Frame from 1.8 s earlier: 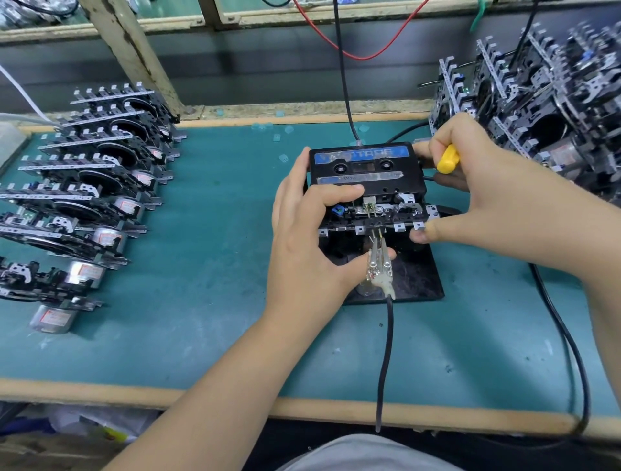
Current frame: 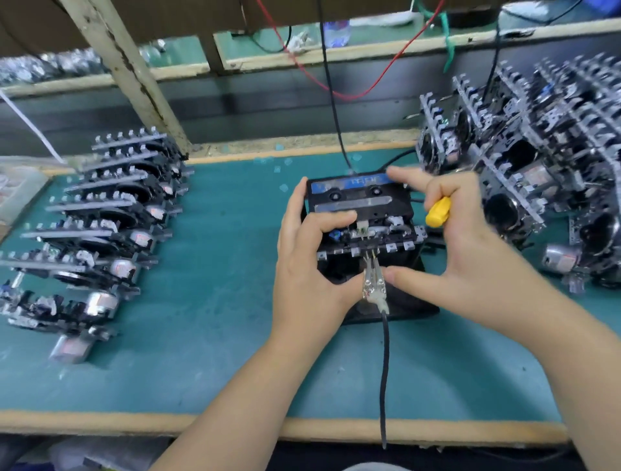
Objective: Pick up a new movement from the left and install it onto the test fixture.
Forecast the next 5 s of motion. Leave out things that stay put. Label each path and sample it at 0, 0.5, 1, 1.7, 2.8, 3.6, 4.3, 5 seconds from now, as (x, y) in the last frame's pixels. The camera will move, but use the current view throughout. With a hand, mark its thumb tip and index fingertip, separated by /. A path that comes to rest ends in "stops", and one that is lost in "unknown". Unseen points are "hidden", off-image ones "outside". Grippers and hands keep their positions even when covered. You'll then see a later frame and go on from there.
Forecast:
yellow-handled screwdriver: (439, 212) hidden hidden (455, 222) (443, 218) (446, 244) (431, 250) (446, 254)
metal test probe with black cable: (374, 283) hidden hidden (469, 392) (467, 355) (489, 372) (515, 391) (512, 386)

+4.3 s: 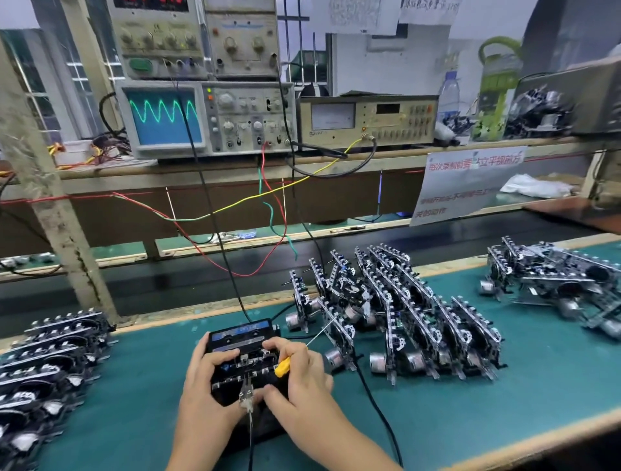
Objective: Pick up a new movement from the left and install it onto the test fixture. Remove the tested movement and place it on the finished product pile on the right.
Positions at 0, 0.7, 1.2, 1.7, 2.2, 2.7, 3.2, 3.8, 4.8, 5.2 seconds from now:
yellow-handled screwdriver: (284, 366) (289, 366) (289, 364) (287, 358) (289, 356) (290, 361) (365, 326) (358, 314) (303, 315) (306, 317)
cassette movement with motor: (245, 360) (246, 359) (246, 360) (246, 360) (246, 359) (245, 359) (246, 357) (236, 310) (196, 356) (195, 359)
metal test probe with black cable: (246, 393) (248, 394) (247, 395) (247, 395) (247, 394) (247, 395) (243, 436) stops
left hand: (267, 396)/(247, 354) (269, 398)/(247, 356) (268, 396)/(246, 356) (267, 398)/(245, 357) (270, 397)/(247, 357) (268, 397)/(245, 356) (231, 396)/(243, 353) (264, 322)/(242, 275) (202, 346)/(200, 311) (205, 348)/(195, 300)
right hand: (264, 384)/(263, 346) (273, 383)/(265, 356) (273, 380)/(264, 353) (273, 376)/(265, 349) (273, 373)/(267, 349) (276, 377)/(269, 353) (350, 313)/(331, 309) (339, 304)/(336, 308) (289, 306)/(289, 322) (292, 305)/(303, 327)

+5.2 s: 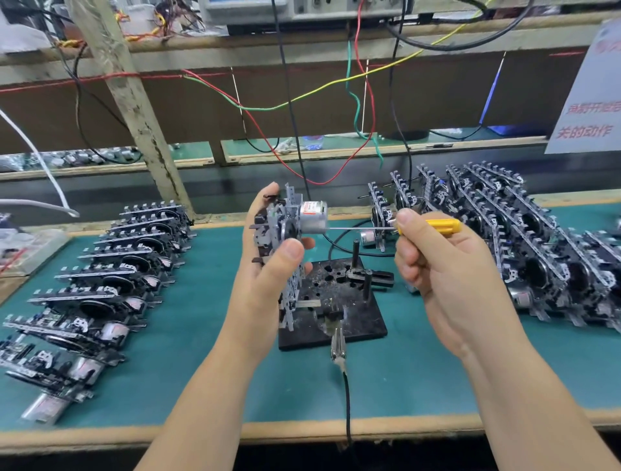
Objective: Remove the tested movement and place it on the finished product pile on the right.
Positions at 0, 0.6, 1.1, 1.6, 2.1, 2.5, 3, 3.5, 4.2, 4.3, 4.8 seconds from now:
yellow-handled screwdriver: (419, 225) (429, 228) (425, 230) (418, 232) (416, 230) (409, 239) (414, 236) (410, 245) (406, 236) stops
cassette movement with motor: (286, 254) (298, 271) (295, 272) (287, 275) (286, 275) (289, 276) (288, 279) (286, 283) (280, 283) stops
left hand: (300, 244)/(284, 191) (295, 246)/(308, 230) (290, 246)/(311, 233) (278, 245)/(301, 229) (285, 257)/(316, 241) (308, 271)/(295, 225) unknown
right hand: (399, 210)/(416, 236) (428, 209)/(432, 221) (425, 210)/(427, 231) (409, 218)/(412, 231) (409, 215)/(416, 233) (396, 222)/(407, 248) (405, 223)/(407, 243) (390, 241)/(394, 252) (408, 232)/(397, 230) stops

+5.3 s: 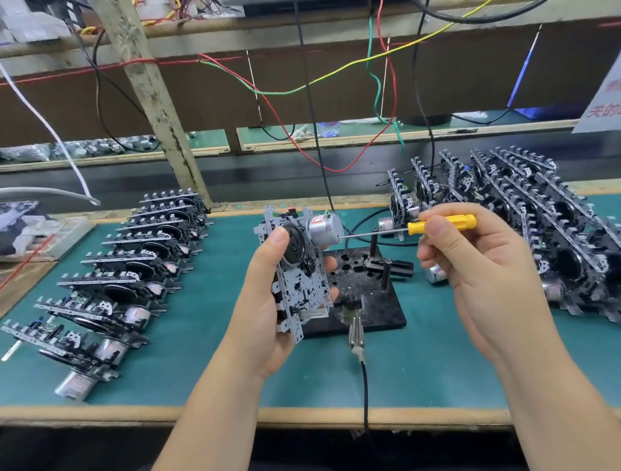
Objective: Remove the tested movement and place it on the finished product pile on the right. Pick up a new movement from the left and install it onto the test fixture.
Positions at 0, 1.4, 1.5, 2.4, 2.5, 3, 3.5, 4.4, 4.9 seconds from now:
yellow-handled screwdriver: (429, 225) (482, 223) (476, 233) (387, 214) (386, 216) (389, 217) (388, 218) (402, 251) (403, 258)
black cassette tape with blue label: hidden (356, 230) (358, 232) (341, 235) stops
cassette movement with motor: (299, 270) (351, 250) (353, 251) (343, 256) (343, 256) (344, 255) (344, 255) (344, 256) (346, 261)
metal test probe with black cable: (356, 333) (356, 333) (356, 333) (356, 333) (356, 333) (356, 333) (351, 287) (349, 287) (349, 295)
left hand: (289, 232)/(323, 228) (373, 276)/(366, 201) (376, 277)/(367, 204) (308, 287)/(299, 207) (310, 286)/(300, 209) (312, 284)/(297, 212) (365, 300)/(344, 253) (362, 295)/(345, 250) (365, 304)/(344, 258)
right hand: (431, 223)/(422, 218) (469, 210)/(459, 227) (462, 220)/(452, 235) (376, 276)/(374, 219) (378, 278)/(377, 223) (379, 276)/(379, 225) (379, 276)/(384, 227) (374, 280)/(363, 246) (376, 284)/(367, 248)

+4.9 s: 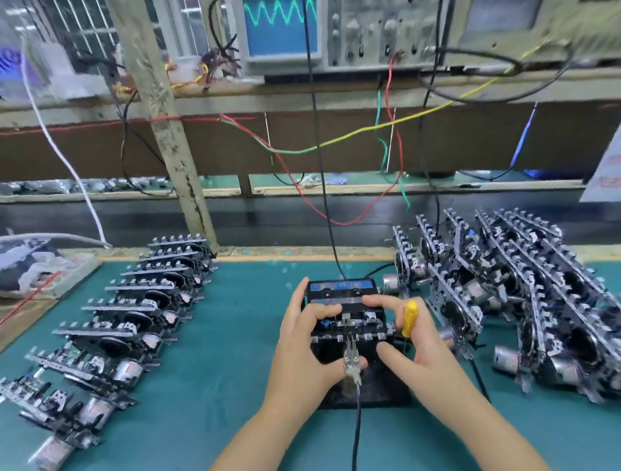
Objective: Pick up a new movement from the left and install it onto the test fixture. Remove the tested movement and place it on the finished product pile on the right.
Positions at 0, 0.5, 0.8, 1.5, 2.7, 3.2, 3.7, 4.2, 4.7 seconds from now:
yellow-handled screwdriver: (408, 322) (403, 318) (405, 316) (407, 315) (406, 312) (410, 307) (370, 309) (506, 245) outside
black cassette tape with blue label: (343, 296) (344, 293) (346, 292) (348, 291) (345, 290) (352, 289) (259, 320) (250, 329) (250, 329)
cassette movement with motor: (349, 320) (348, 317) (349, 316) (350, 315) (348, 314) (348, 314) (343, 312) (433, 270) outside
metal test probe with black cable: (351, 360) (349, 356) (348, 352) (349, 351) (350, 351) (357, 407) stops
left hand: (368, 369)/(347, 319) (367, 363)/(345, 309) (365, 362)/(347, 310) (368, 366)/(352, 314) (357, 360)/(348, 310) (361, 303)/(341, 275) (271, 327)/(260, 328) (429, 272)/(407, 214) outside
right hand: (380, 346)/(372, 310) (371, 346)/(365, 299) (373, 345)/(372, 299) (374, 343)/(374, 302) (371, 334)/(380, 306) (368, 340)/(392, 276) (365, 331)/(366, 301) (439, 272)/(491, 265) outside

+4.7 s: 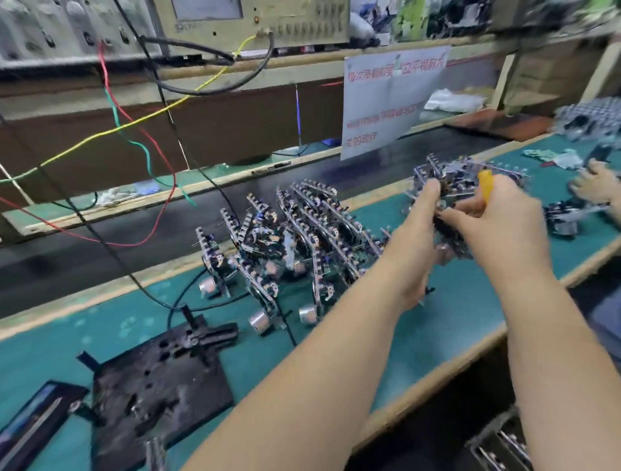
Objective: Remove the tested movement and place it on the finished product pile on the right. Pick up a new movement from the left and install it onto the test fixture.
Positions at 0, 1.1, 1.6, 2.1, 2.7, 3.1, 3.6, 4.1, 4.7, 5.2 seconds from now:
yellow-handled screwdriver: (487, 188) outside outside outside (141, 306) (143, 310) (159, 294) (174, 288) (173, 291) (178, 293)
black cassette tape with blue label: (34, 427) (34, 427) (34, 427) (34, 427) (34, 427) (34, 427) (34, 427) (34, 427) (34, 427) (98, 337)
cassette movement with motor: hidden outside outside hidden (88, 374) (92, 371) (103, 365) (111, 362) (111, 364) (117, 364)
left hand: (429, 188)/(463, 208) outside outside outside (96, 412)/(56, 317) (91, 416)/(66, 316) (112, 406)/(82, 318) (87, 423)/(54, 336) (88, 425)/(60, 331) (92, 364)/(102, 335)
right hand: (439, 212)/(469, 206) outside outside unknown

